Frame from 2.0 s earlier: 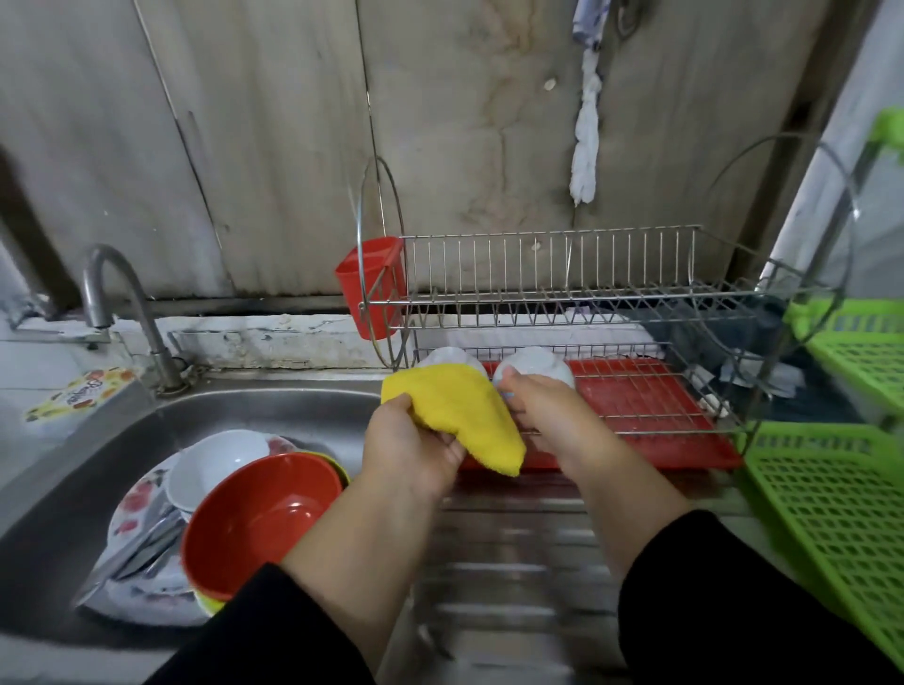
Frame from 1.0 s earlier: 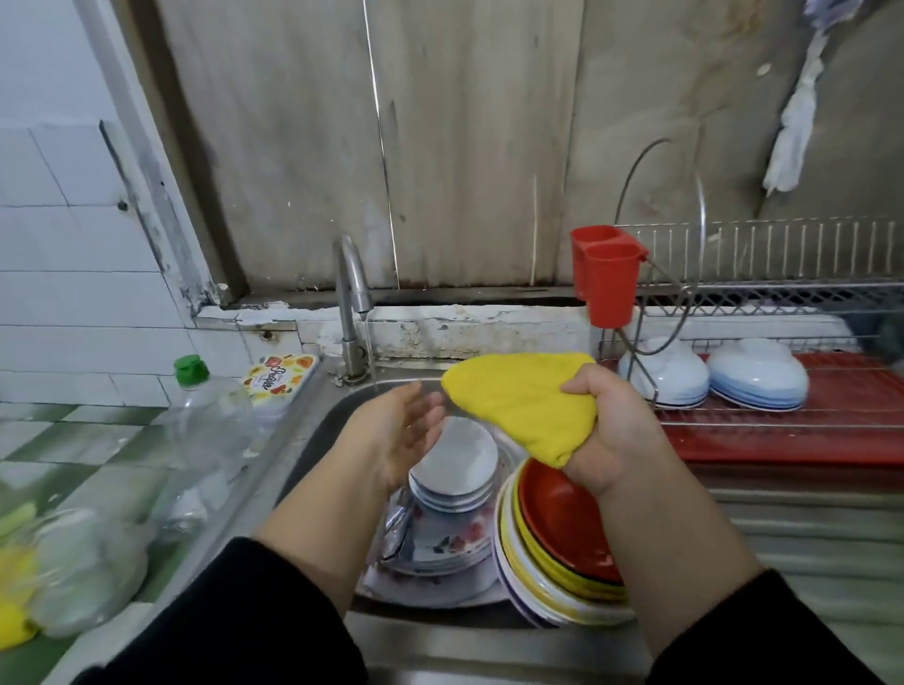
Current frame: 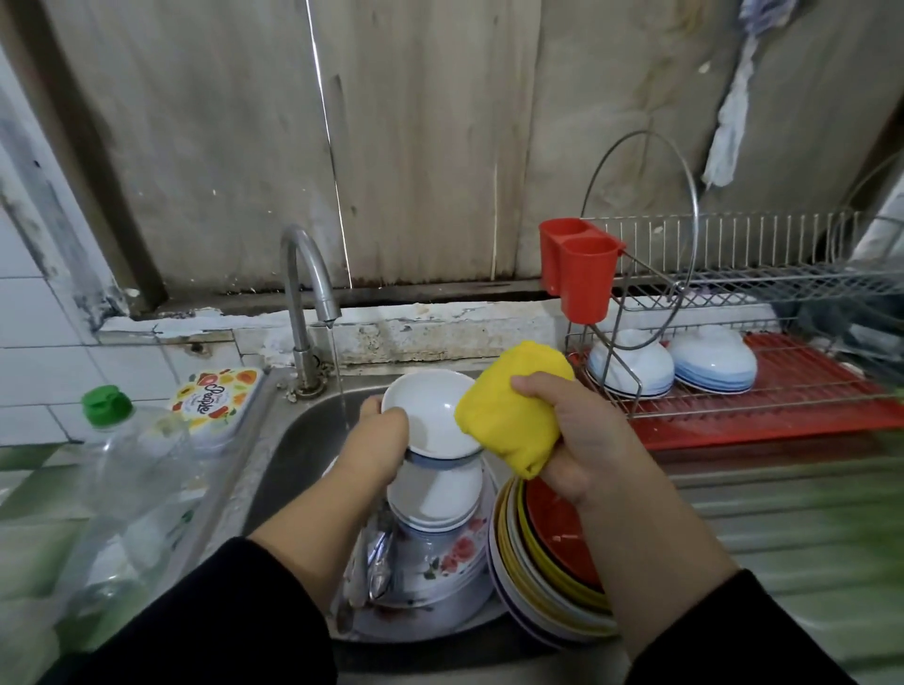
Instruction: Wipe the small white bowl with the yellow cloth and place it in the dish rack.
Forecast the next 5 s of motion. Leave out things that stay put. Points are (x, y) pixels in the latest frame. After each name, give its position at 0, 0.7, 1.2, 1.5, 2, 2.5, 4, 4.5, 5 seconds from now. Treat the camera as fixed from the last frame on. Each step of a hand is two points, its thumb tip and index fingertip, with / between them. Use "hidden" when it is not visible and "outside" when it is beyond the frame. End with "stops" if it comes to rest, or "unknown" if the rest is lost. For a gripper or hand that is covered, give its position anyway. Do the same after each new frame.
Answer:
yellow cloth: (511, 405) (416, 390) (437, 373) (447, 358) (464, 340) (469, 318) (519, 345) (525, 318) (594, 261)
small white bowl with blue stripes: (431, 414) (441, 387) (438, 359) (445, 338) (454, 299) (460, 297) (441, 308) (457, 316) (483, 311)
left hand: (404, 417)/(399, 403) (411, 324)/(431, 350) (417, 308)/(430, 309) (424, 295)/(439, 286) (430, 287)/(437, 273) (463, 272)/(467, 285) (377, 278)/(414, 283) (403, 246)/(415, 277) (418, 246)/(433, 268)
right hand: (504, 380)/(504, 373) (406, 391)/(397, 406) (489, 435)/(439, 390) (478, 372)/(459, 371) (467, 390)/(445, 382) (495, 369)/(461, 357) (484, 275)/(469, 323) (518, 316)/(513, 338) (560, 231)/(540, 235)

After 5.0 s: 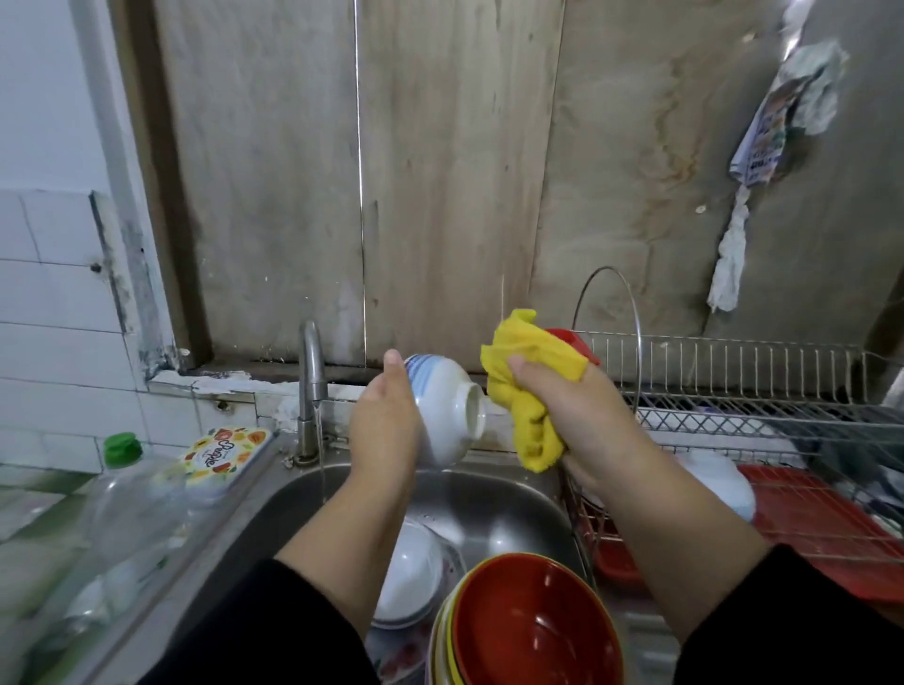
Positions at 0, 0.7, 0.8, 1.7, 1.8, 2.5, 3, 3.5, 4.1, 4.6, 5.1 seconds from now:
yellow cloth: (527, 381) (536, 411) (510, 436) (504, 461) (499, 453) (464, 454) (440, 451) (442, 457) (693, 515) (773, 529) (739, 494)
small white bowl with blue stripes: (439, 411) (472, 408) (469, 381) (480, 406) (490, 392) (451, 383) (441, 378) (516, 406) (853, 494) outside (830, 489)
left hand: (382, 351)/(403, 367) (424, 329)/(453, 364) (401, 326)/(438, 347) (446, 378)/(463, 401) (474, 419)/(475, 437) (440, 440)/(442, 431) (411, 417)/(434, 420) (400, 427)/(449, 423) (642, 473)/(687, 479) (726, 494)/(751, 494) (710, 459)/(720, 467)
right hand: (497, 352)/(482, 353) (493, 331)/(466, 361) (507, 353)/(456, 362) (512, 393)/(464, 385) (499, 396)/(461, 380) (476, 370)/(450, 385) (454, 366)/(443, 371) (557, 430)/(536, 410) outside/(855, 488) outside (838, 531)/(851, 458)

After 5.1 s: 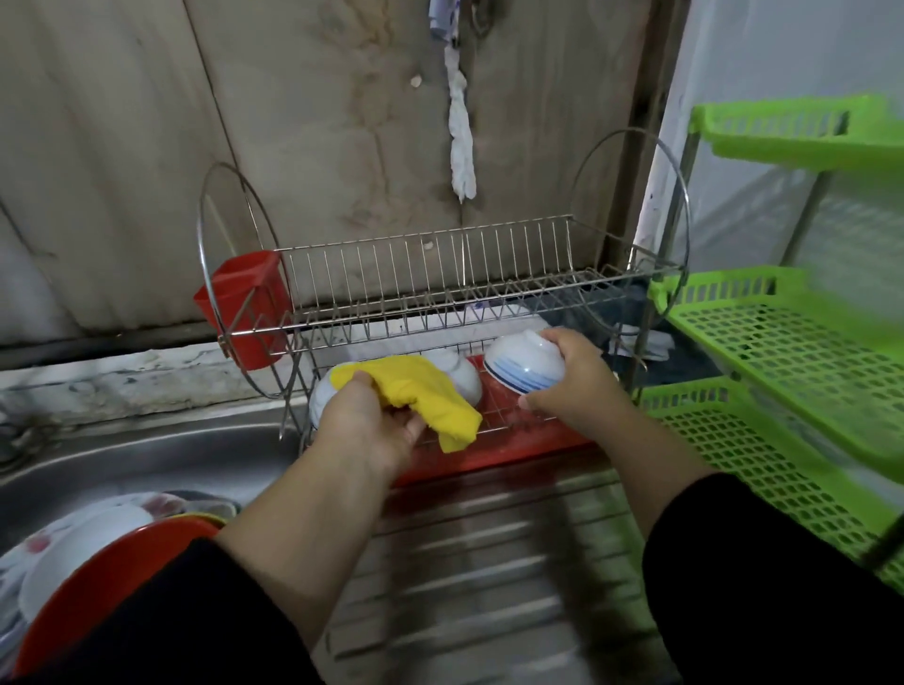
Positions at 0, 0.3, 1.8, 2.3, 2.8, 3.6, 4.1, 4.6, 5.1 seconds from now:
yellow cloth: (412, 393) (413, 395) (226, 460) (72, 479) (75, 488) (11, 487) (1, 519) outside outside
small white bowl with blue stripes: (73, 554) (73, 554) (73, 554) (73, 554) (125, 557) (19, 526) (5, 490) outside outside
left hand: (370, 366)/(402, 369) (372, 371)/(402, 371) (173, 425)/(206, 419) outside (57, 568)/(77, 550) outside outside/(33, 442) outside/(15, 425) outside
right hand: (516, 402)/(537, 329) (520, 398)/(526, 330) (246, 425)/(218, 440) (92, 455)/(73, 450) (81, 468)/(95, 460) (35, 429)/(14, 449) outside/(4, 522) outside (0, 435)/outside

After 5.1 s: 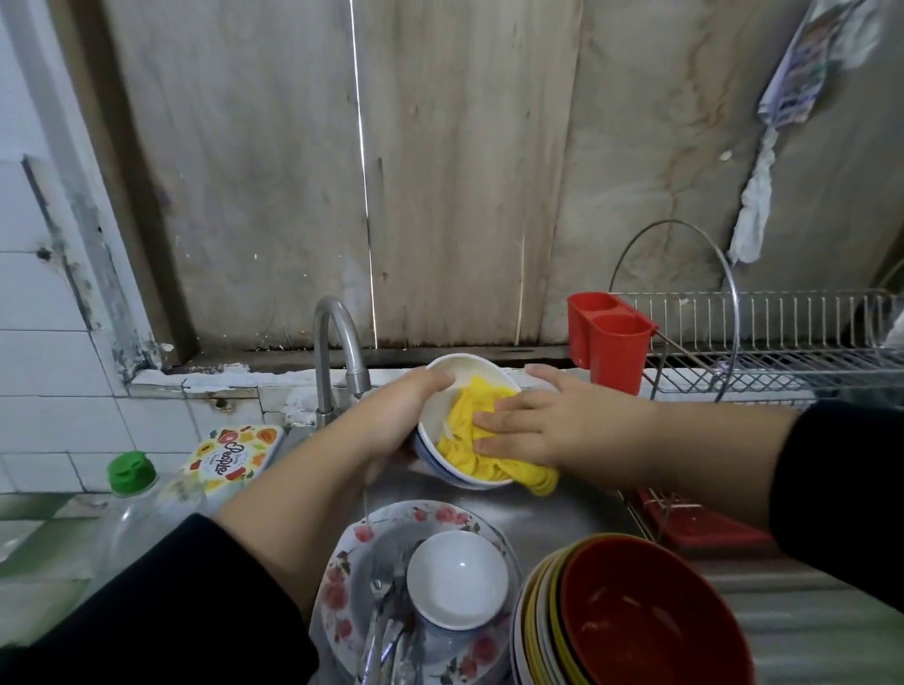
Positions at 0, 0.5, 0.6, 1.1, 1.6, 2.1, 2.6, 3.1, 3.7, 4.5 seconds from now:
yellow cloth: (477, 431) (488, 437) (500, 444) (534, 417) (579, 448) (649, 468) (596, 447) (610, 421) (555, 436) (616, 427)
small white bowl with blue stripes: (466, 419) (483, 412) (498, 378) (533, 399) (573, 393) (555, 436) (517, 462) (510, 477) (550, 505) (567, 409)
left hand: (452, 370)/(465, 390) (458, 383)/(472, 393) (477, 372)/(473, 361) (529, 372)/(530, 392) (554, 382)/(553, 398) (497, 410)/(519, 408) (454, 411)/(479, 426) (442, 418)/(473, 447) (493, 401)/(528, 439) (500, 352)/(539, 362)
right hand: (519, 433)/(469, 430) (515, 461)/(496, 452) (467, 461)/(474, 464) (575, 454)/(547, 450) (582, 466)/(565, 473) (635, 403)/(577, 431) (585, 468)/(581, 456) (594, 409)/(579, 383) (504, 415)/(485, 413) (593, 348)/(541, 362)

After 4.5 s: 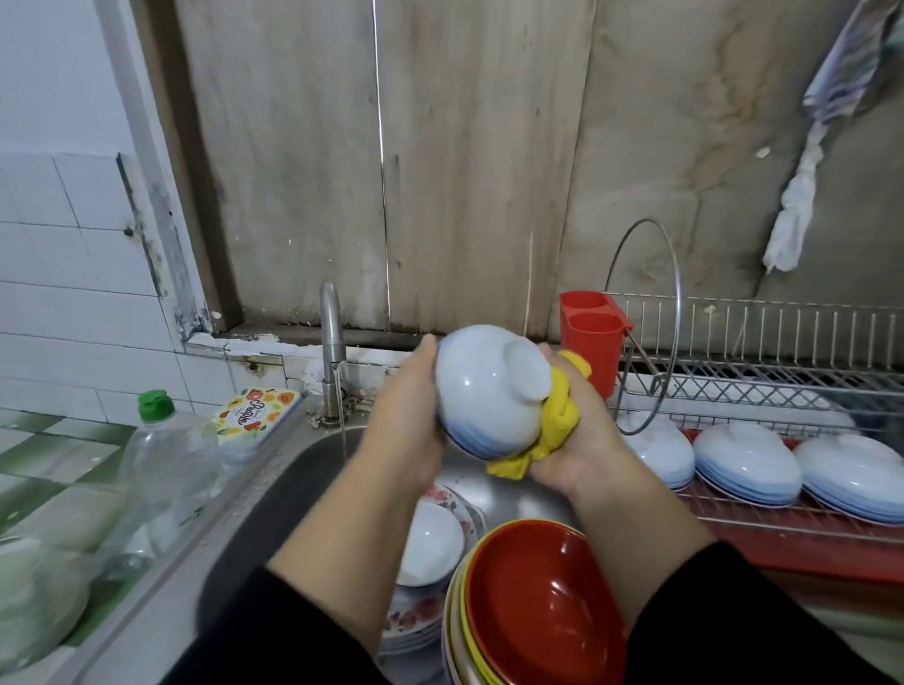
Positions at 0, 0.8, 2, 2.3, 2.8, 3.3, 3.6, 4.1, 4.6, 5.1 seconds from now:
yellow cloth: (551, 417) (511, 440) (494, 477) (615, 531) (701, 552) (640, 496) (612, 465) (588, 457) (580, 484) (514, 468)
small white bowl with blue stripes: (492, 391) (474, 373) (569, 402) (722, 463) (792, 488) (703, 455) (669, 434) (642, 435) (653, 433) (653, 433)
left hand: (435, 332)/(469, 345) (474, 422)/(471, 440) (434, 452)/(491, 431) (550, 497)/(641, 509) (645, 506)/(770, 543) (644, 471)/(693, 512) (625, 454)/(657, 477) (561, 436)/(625, 457) (514, 472)/(578, 466) (457, 437)/(475, 438)
right hand: (532, 339)/(492, 349) (527, 342)/(467, 380) (627, 424)/(617, 395) (802, 532)/(791, 432) (832, 584)/(827, 445) (719, 515)/(726, 426) (687, 480)/(687, 410) (658, 478)/(656, 408) (655, 451)/(631, 447) (536, 426)/(510, 440)

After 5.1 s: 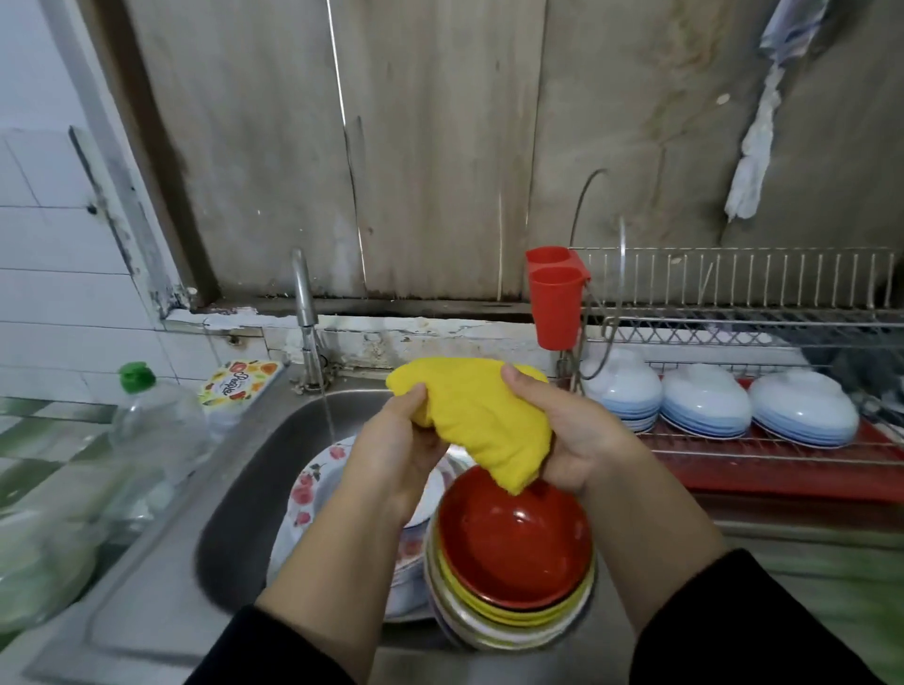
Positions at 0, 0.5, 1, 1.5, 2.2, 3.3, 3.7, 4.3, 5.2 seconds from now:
yellow cloth: (476, 412) (428, 418) (446, 435) (386, 406) (379, 410) (396, 384) (390, 371) (397, 388) (428, 384)
small white bowl with blue stripes: (427, 497) (406, 494) (410, 485) (375, 419) (378, 401) (391, 350) (389, 349) (402, 354) (373, 356)
left hand: (423, 388)/(443, 389) (372, 459)/(364, 469) (369, 483)/(375, 478) (355, 374)/(377, 399) (365, 342)/(384, 369) (385, 330)/(396, 334) (386, 325)/(404, 338) (390, 338)/(400, 348) (344, 325)/(378, 328)
right hand: (492, 371)/(472, 387) (442, 390)/(435, 400) (460, 403)/(455, 409) (368, 391)/(368, 380) (387, 417)/(386, 411) (396, 426)/(379, 412) (393, 409)/(387, 406) (386, 415)/(380, 414) (381, 335)/(408, 383)

